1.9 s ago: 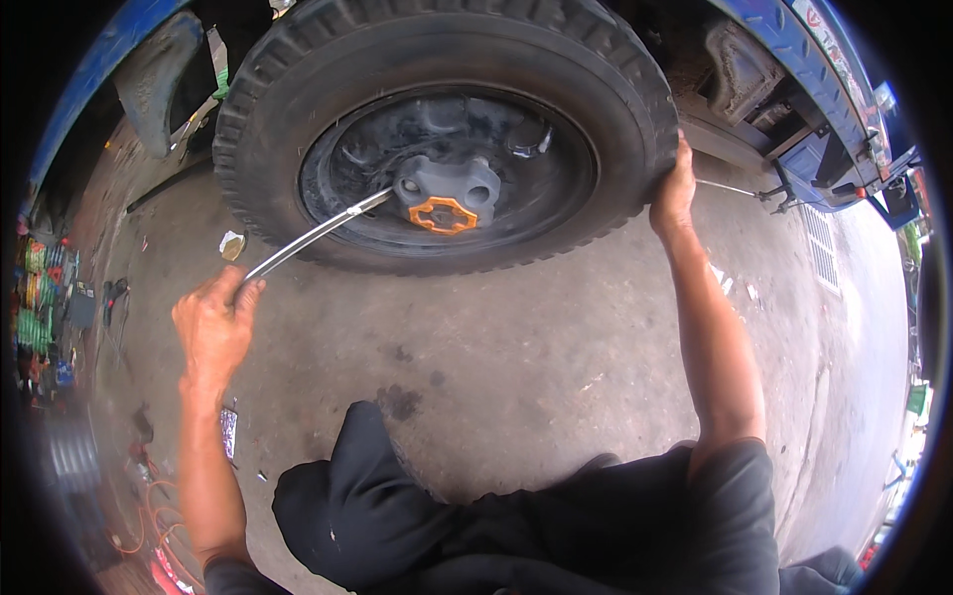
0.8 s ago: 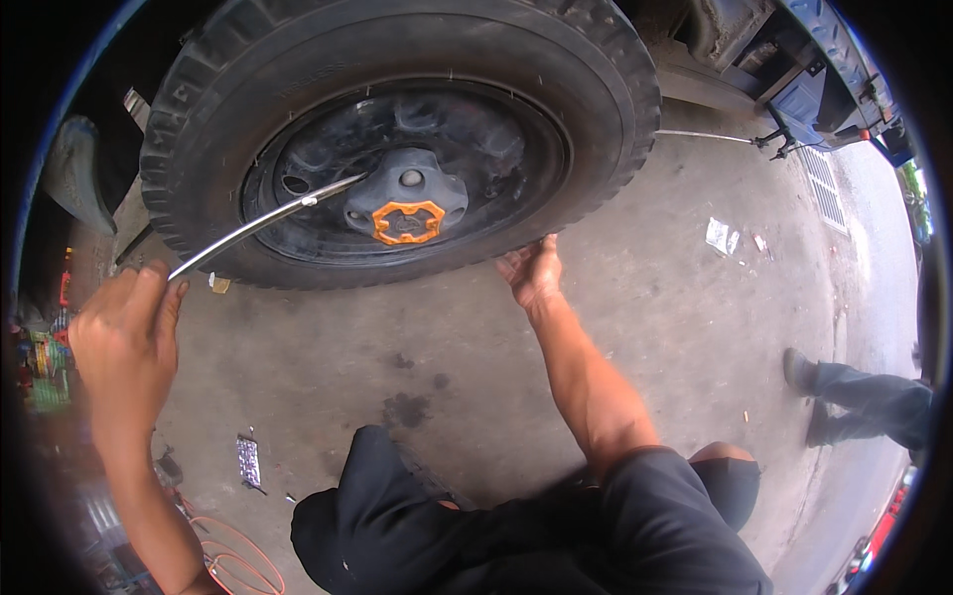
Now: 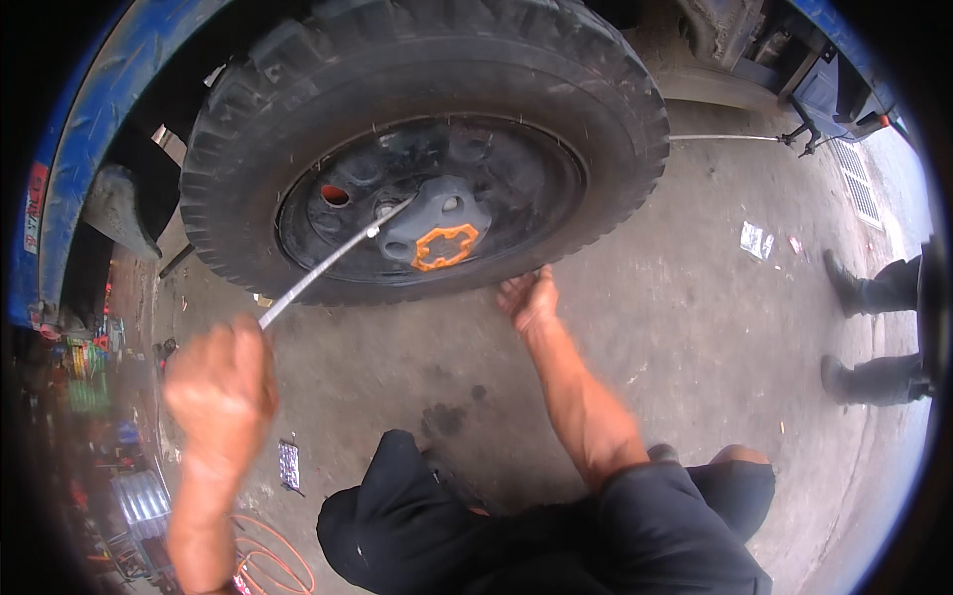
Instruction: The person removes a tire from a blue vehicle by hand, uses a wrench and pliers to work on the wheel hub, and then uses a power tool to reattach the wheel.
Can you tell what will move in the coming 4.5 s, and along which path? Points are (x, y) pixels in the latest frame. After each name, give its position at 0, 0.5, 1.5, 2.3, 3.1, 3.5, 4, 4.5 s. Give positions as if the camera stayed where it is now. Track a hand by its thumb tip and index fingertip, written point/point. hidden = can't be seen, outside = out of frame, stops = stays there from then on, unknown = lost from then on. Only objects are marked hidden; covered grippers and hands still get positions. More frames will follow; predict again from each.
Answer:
metal tire lever: (331, 260) (312, 217) (424, 396) (400, 394) stops
gray and orange hub cap: (439, 231) (430, 236) (516, 379) stops
left hand: (252, 338)/(243, 323) (240, 238)/(212, 248) (391, 423)/(385, 427) (331, 350)/(304, 321) (304, 282)/(250, 250) (314, 287)/(267, 253) (296, 274)/(222, 253) (269, 253)/(196, 256)
right hand: (545, 262)/(516, 265) (486, 195)/(439, 213) (499, 367)/(525, 343) (504, 233)/(509, 221) (594, 226)/(591, 222) (545, 229)/(529, 232) (535, 224)/(510, 226) (534, 229)/(506, 231)

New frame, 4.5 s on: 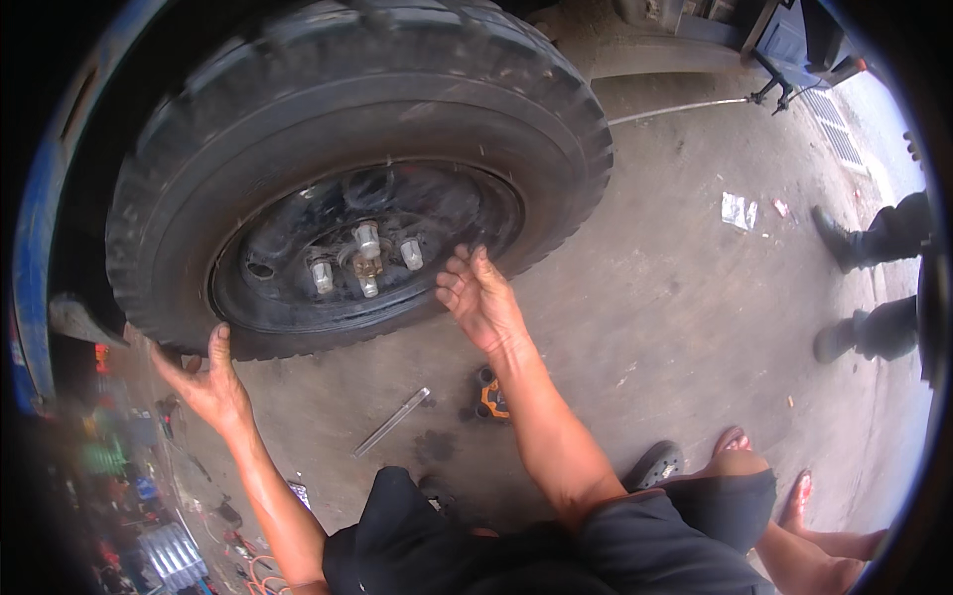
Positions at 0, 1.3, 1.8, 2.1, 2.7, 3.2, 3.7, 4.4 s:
wheel with black tire: (362, 211) (365, 212) (325, 252) stops
left hand: (219, 323)/(155, 335) (211, 349)/(164, 352) (434, 394)/(436, 371) (438, 427)/(441, 415) (455, 413)/(458, 400) (454, 411)/(457, 399) (453, 405)/(461, 395) (413, 358)/(415, 352)
right hand: (486, 246)/(460, 251) (481, 283)/(460, 298) (463, 314)/(457, 323) (485, 314)/(475, 323) (444, 242)/(410, 259) (438, 236)/(409, 258) (429, 260)/(403, 277) (406, 263)/(404, 259)

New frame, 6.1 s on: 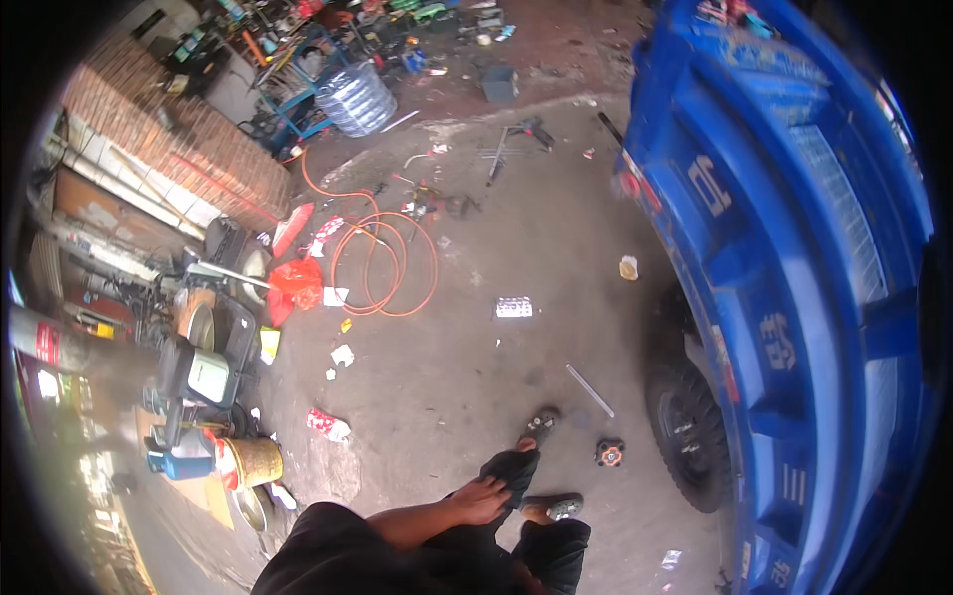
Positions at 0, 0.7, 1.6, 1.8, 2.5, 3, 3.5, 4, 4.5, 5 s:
yellow and green pliers: hidden hidden (409, 198) (409, 198) (409, 198) (335, 193) (362, 197) (409, 314) (523, 425) (601, 440)
left hand: (548, 484)/(548, 476) (389, 464)/(389, 467) (358, 323)/(368, 322) (357, 257)/(360, 260) (398, 300)/(398, 308) (316, 196)/(324, 213) (345, 192)/(360, 198) (387, 339)/(417, 333) (512, 458)/(522, 442) (589, 473)/(594, 448)
right hand: (583, 498)/(587, 491) (533, 518)/(548, 515) (365, 218)/(373, 227) (406, 197)/(418, 200) (425, 193)/(431, 189) (344, 181)/(353, 177) (341, 233)/(348, 233) (370, 351)/(401, 354) (467, 479)/(483, 485) (541, 568)/(532, 562)

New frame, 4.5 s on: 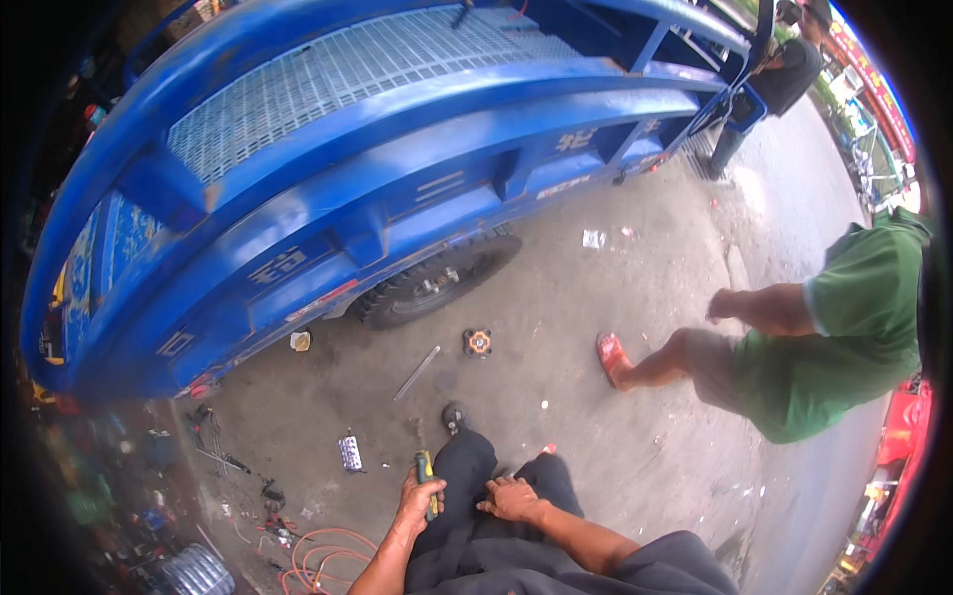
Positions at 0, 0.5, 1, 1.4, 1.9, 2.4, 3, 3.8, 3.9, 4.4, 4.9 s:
yellow and green pliers: (423, 467) (445, 385) (472, 321) (472, 312) (452, 312) (442, 314) (440, 308) (439, 305) (439, 304) (444, 304) (448, 302)
wheel with black tire: (438, 281) (438, 281) (438, 281) (438, 281) (438, 281) (433, 264) stops
left hand: (443, 483)/(434, 471) (468, 401)/(448, 396) (491, 336)/(488, 332) (491, 328)/(481, 318) (475, 326)/(461, 315) (462, 332)/(445, 321) (461, 329)/(445, 317) (456, 326)/(444, 316) (457, 326)/(446, 317) (462, 329)/(458, 320) (470, 323)/(464, 314)
right hand: (479, 506)/(490, 487) (557, 440)/(556, 445) (517, 236)/(528, 212) (520, 237)/(517, 216) (520, 231)/(519, 213) (511, 230)/(517, 204) (510, 235)/(514, 207) unknown

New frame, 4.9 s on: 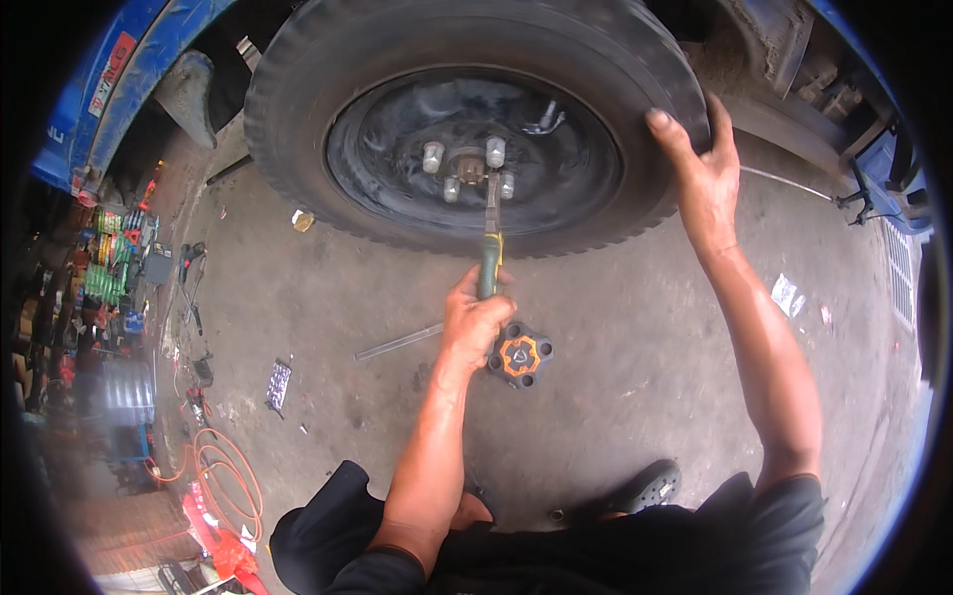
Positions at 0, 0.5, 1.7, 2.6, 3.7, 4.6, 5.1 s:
yellow and green pliers: (491, 241) (487, 243) (379, 207) (444, 360) (491, 361) (491, 361) hidden
left hand: (507, 303)/(506, 278) (495, 297)/(504, 262) (413, 276)/(397, 233) (435, 397)/(441, 361) (466, 323)/(467, 321) outside (222, 577)/(238, 579)
right hand: (656, 120)/(705, 96) (682, 161)/(712, 131) (661, 118)/(704, 82) (666, 108)/(702, 78) (715, 156)/(729, 134) outside (159, 503)/(176, 493)

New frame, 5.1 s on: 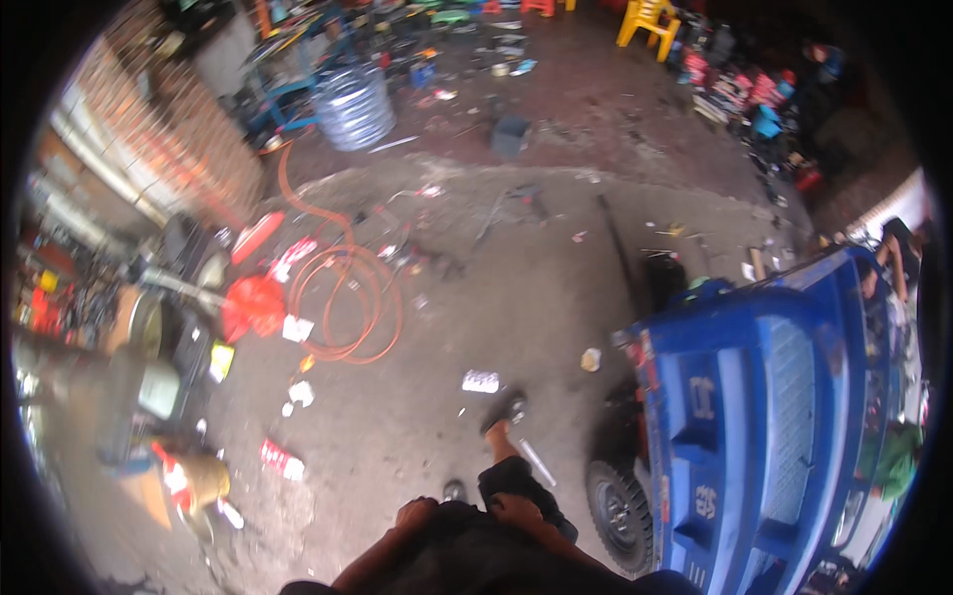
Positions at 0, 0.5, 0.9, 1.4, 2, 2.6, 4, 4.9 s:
small dark socket: hidden hidden hidden hidden hidden hidden (574, 83) (587, 69)
left hand: (439, 513)/(434, 510) (385, 376)/(381, 372) (354, 299)/(357, 298) (418, 259)/(422, 257) (649, 93)/(645, 93) (550, 65)/(547, 66) (595, 104)/(581, 105) (592, 69)/(585, 75)
right hand: (493, 507)/(495, 501) (353, 126)/(352, 123) outside (611, 247)/(611, 251) (688, 211)/(684, 218) (630, 107)/(629, 113) (574, 83)/(572, 84) (591, 64)/(592, 70)

